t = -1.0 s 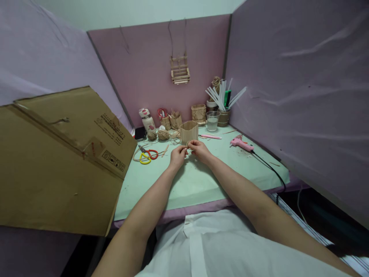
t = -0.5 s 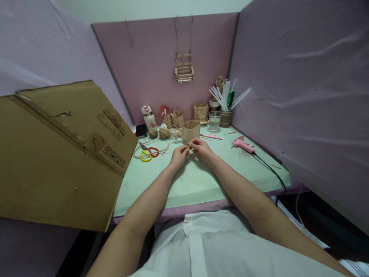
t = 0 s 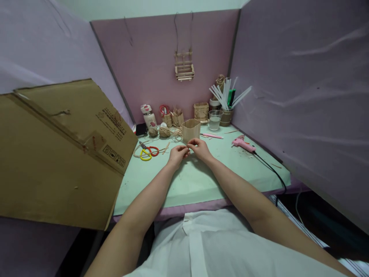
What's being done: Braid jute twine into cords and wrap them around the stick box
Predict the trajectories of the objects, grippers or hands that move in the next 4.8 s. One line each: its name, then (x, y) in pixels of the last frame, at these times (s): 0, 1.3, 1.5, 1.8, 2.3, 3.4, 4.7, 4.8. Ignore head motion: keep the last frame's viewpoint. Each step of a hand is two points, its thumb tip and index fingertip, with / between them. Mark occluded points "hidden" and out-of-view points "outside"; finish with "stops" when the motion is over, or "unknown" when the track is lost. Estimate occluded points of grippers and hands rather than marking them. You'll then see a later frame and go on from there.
left hand: (190, 148)/(188, 148) (188, 145)/(187, 145) (188, 145)/(186, 145) (188, 145)/(186, 145) (188, 145)/(186, 146) (194, 152)/(194, 155) (194, 149)/(194, 150) (193, 149)/(193, 149)

